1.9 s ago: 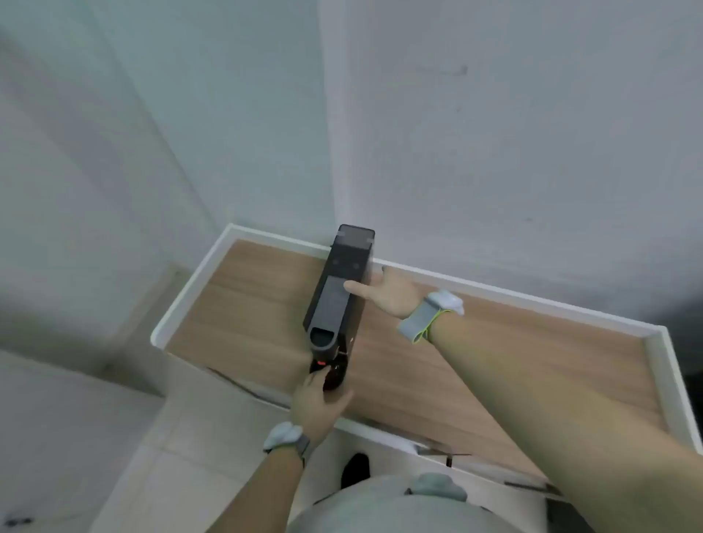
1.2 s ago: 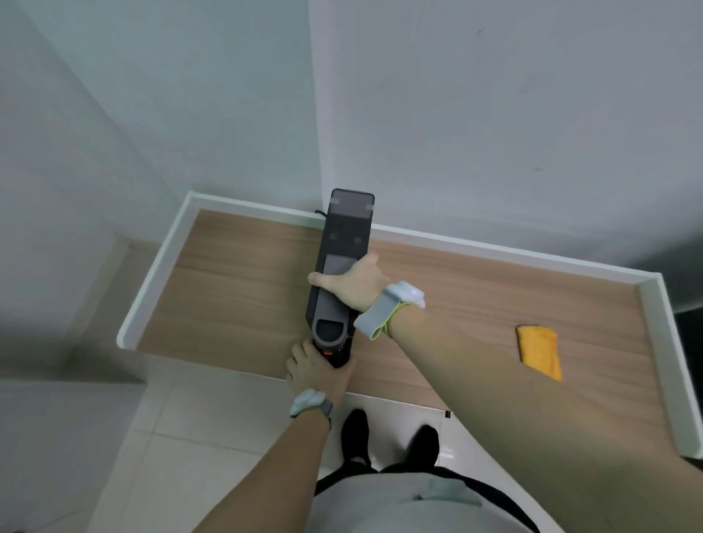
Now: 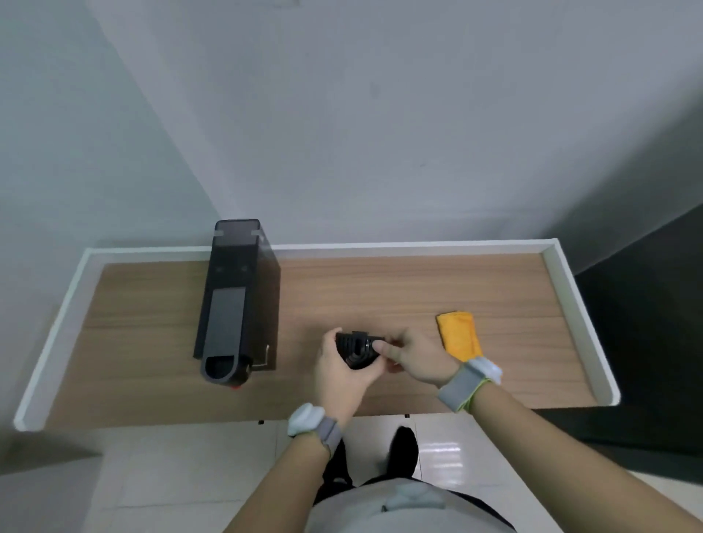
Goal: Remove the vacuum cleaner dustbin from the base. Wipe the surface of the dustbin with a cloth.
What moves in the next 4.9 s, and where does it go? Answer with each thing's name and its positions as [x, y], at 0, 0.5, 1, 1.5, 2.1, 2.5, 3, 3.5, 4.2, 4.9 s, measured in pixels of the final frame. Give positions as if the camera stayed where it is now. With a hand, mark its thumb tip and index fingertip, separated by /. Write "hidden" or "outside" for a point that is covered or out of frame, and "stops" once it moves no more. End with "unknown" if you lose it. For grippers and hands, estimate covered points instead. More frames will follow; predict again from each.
black half-round bin (tray): [358, 351] [396, 337] [394, 322] [394, 301] [389, 294] [384, 292] [373, 272] [374, 302] [377, 301] [374, 316]
black slotted filter grille: [358, 348] [408, 328] [409, 309] [411, 286] [402, 285] [396, 282] [390, 287] [384, 293] [389, 295] [386, 308]
yellow cloth: [459, 335] [459, 335] [451, 343] [417, 325] [407, 330] [415, 319] [390, 294] [403, 279] [435, 321] [465, 356]
left hand: [385, 357]/[345, 331] [385, 309]/[414, 317] [384, 295]/[416, 309] [384, 271]/[402, 285] [376, 263]/[393, 284] [370, 260]/[389, 280] [374, 261]/[395, 275] [365, 262]/[396, 274] [367, 268]/[384, 286] [359, 284]/[395, 301]
right hand: [377, 345]/[386, 361] [431, 305]/[431, 325] [440, 328]/[444, 329] [421, 335]/[403, 312] [410, 341]/[388, 317] [417, 330]/[395, 308] [384, 298]/[367, 287] [399, 288]/[382, 273] [423, 327]/[407, 310] [454, 342]/[455, 332]

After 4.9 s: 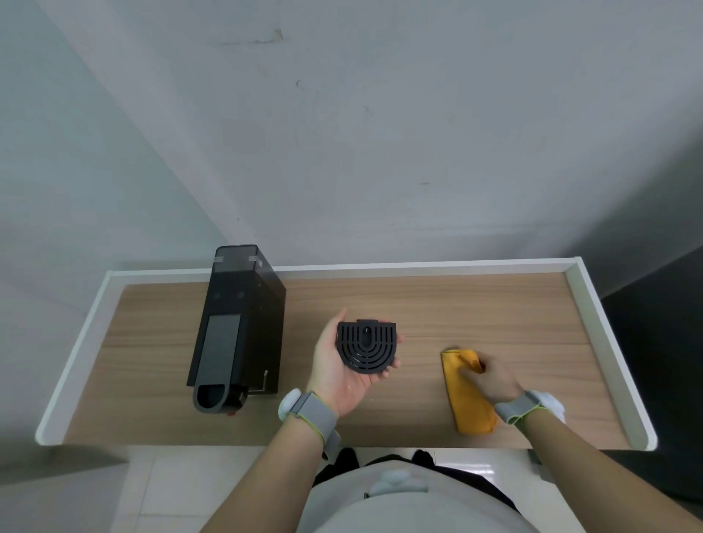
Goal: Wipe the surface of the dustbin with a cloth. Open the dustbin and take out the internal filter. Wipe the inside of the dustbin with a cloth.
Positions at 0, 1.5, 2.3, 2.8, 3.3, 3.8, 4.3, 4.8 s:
black half-round bin (tray): [366, 346] [347, 343] [346, 345] [356, 346] [362, 353] [362, 355] [347, 359] [362, 359]
black slotted filter grille: [366, 345] [395, 306] [404, 359] [408, 366] stops
yellow cloth: [468, 390] [429, 359] [429, 359] [454, 378] hidden hidden hidden hidden
left hand: [351, 313]/[389, 330] [322, 314]/[364, 326] [325, 315]/[367, 332] [336, 310]/[380, 330] [339, 316]/[388, 336] [341, 315]/[377, 333] [332, 321]/[365, 339] [352, 324]/[380, 340]
right hand: [462, 371]/[464, 359] [389, 328]/[403, 312] [402, 375]/[410, 354] [455, 375]/[477, 360] [447, 346]/[452, 349] [397, 382]/[385, 384] [389, 405]/[364, 410] [396, 400]/[387, 415]

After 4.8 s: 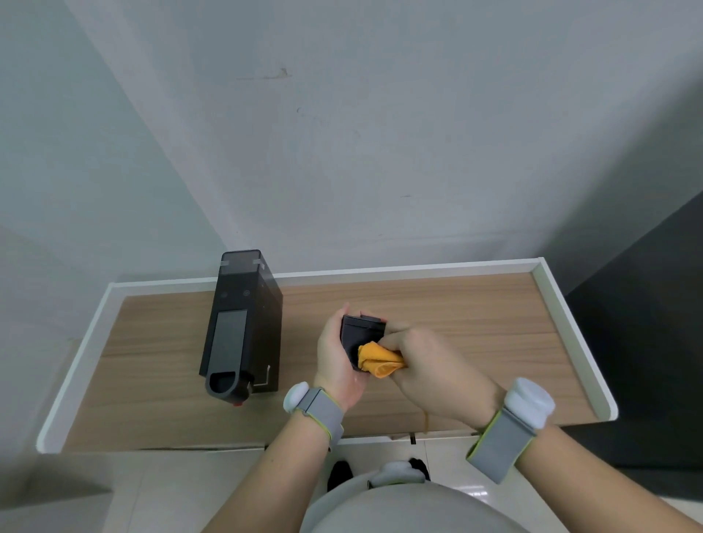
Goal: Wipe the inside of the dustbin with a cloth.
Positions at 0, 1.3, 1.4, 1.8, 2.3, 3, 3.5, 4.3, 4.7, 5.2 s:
black half-round bin (tray): [360, 336] [353, 318] [349, 318] [346, 326] [364, 322] [352, 307] [358, 311] [355, 292] [364, 299] [371, 308]
yellow cloth: hidden [366, 276] [361, 278] [343, 303] [367, 291] [401, 305] [369, 277] [362, 289] [401, 247] [360, 149]
left hand: [351, 306]/[375, 319] [344, 288]/[369, 299] [350, 287]/[373, 300] [349, 294]/[370, 306] [351, 289]/[378, 310] [335, 278]/[365, 280] [343, 283]/[377, 284] [345, 279]/[375, 281] [352, 270]/[380, 282] [364, 289]/[386, 299]
right hand: [392, 363]/[385, 374] [392, 343]/[381, 348] [381, 332]/[364, 330] [372, 334]/[361, 335] [415, 325]/[399, 320] [401, 295]/[392, 294] [390, 315]/[393, 322] [357, 311]/[356, 327] [415, 289]/[397, 277] [393, 329]/[383, 337]

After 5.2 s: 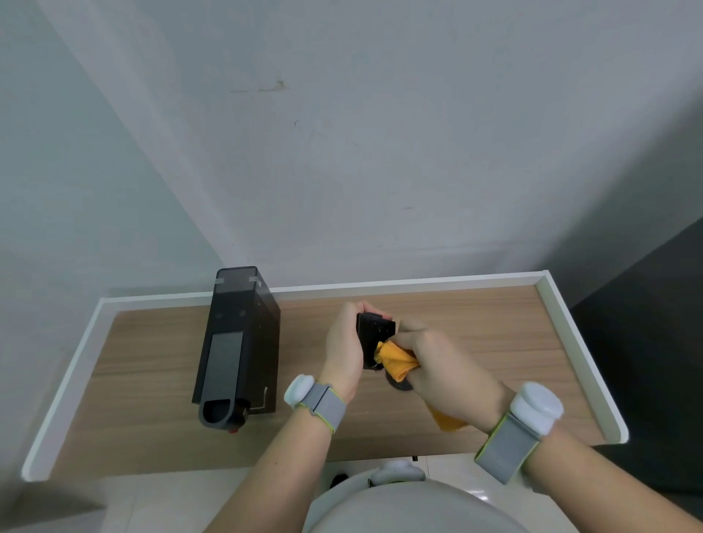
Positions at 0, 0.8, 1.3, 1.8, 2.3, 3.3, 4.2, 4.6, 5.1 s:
black half-round bin (tray): [373, 335] [365, 333] [369, 331] [355, 319] [351, 314] [372, 335] [368, 332] [353, 317] [363, 322]
yellow cloth: [399, 362] [415, 335] [394, 354] [389, 395] [361, 343] [416, 342] [411, 398] [391, 393] [424, 354]
left hand: [366, 314]/[389, 324] [360, 298]/[400, 309] [359, 301]/[391, 309] [341, 300]/[372, 303] [343, 295]/[374, 294] [361, 301]/[391, 319] [358, 309]/[385, 315] [339, 300]/[367, 301] [353, 294]/[375, 293]
right hand: [396, 358]/[386, 366] [402, 296]/[403, 294] [405, 354]/[379, 346] [357, 349]/[362, 360] [346, 342]/[343, 357] [433, 342]/[394, 336] [380, 358]/[380, 374] [356, 349]/[357, 361] [397, 316]/[392, 320]

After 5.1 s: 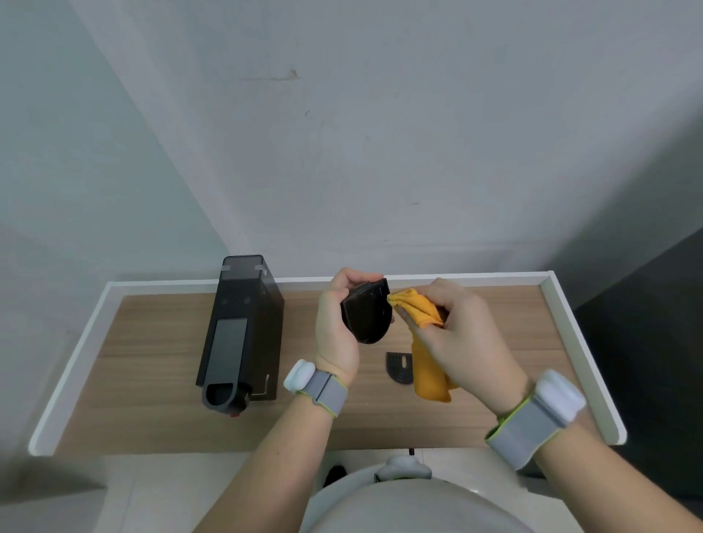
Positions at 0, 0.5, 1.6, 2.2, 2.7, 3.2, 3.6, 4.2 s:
black half-round bin (tray): [367, 311] [368, 316] [362, 313] [351, 310] [352, 316] [363, 326] [364, 310] [366, 320]
yellow cloth: hidden [383, 339] [414, 367] hidden hidden hidden hidden [388, 313]
left hand: [358, 283]/[380, 283] [362, 289]/[383, 291] [351, 291]/[380, 297] [344, 280]/[379, 281] [339, 296]/[371, 295] [355, 292]/[383, 300] [355, 291]/[385, 295] [361, 290]/[384, 298]
right hand: [401, 306]/[396, 310] [400, 322]/[393, 320] [369, 340]/[359, 346] [364, 313]/[363, 319] [367, 343]/[360, 356] [404, 319]/[408, 330] [361, 335]/[354, 338] [403, 334]/[384, 335]

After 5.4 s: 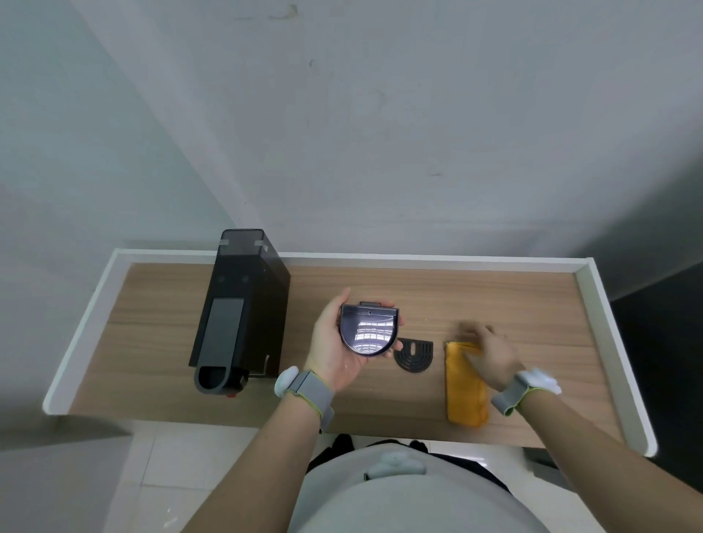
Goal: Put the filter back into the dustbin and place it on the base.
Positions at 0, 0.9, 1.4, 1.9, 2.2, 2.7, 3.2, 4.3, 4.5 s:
black half-round bin (tray): [368, 329] [360, 330] [353, 342] [348, 355] [341, 359] [333, 361] [300, 374] [257, 396] [260, 395]
black slotted filter grille: [414, 355] [414, 338] [371, 352] [340, 363] [334, 365] [326, 366] [288, 381] [248, 398] [251, 396]
yellow cloth: [466, 384] [438, 435] stops
left hand: [354, 293]/[393, 311] [341, 293]/[384, 315] [341, 308]/[380, 322] [328, 316]/[366, 332] [317, 319]/[361, 338] [314, 332]/[322, 338] [329, 385]/[285, 358] [276, 401]/[246, 398] [278, 398]/[246, 393]
right hand: [469, 356]/[467, 333] [400, 356]/[414, 326] [363, 374]/[375, 317] [334, 393]/[343, 330] [351, 342]/[347, 325] [359, 345]/[353, 344] [325, 361]/[317, 362] [254, 308]/[260, 285] [256, 307]/[265, 281]

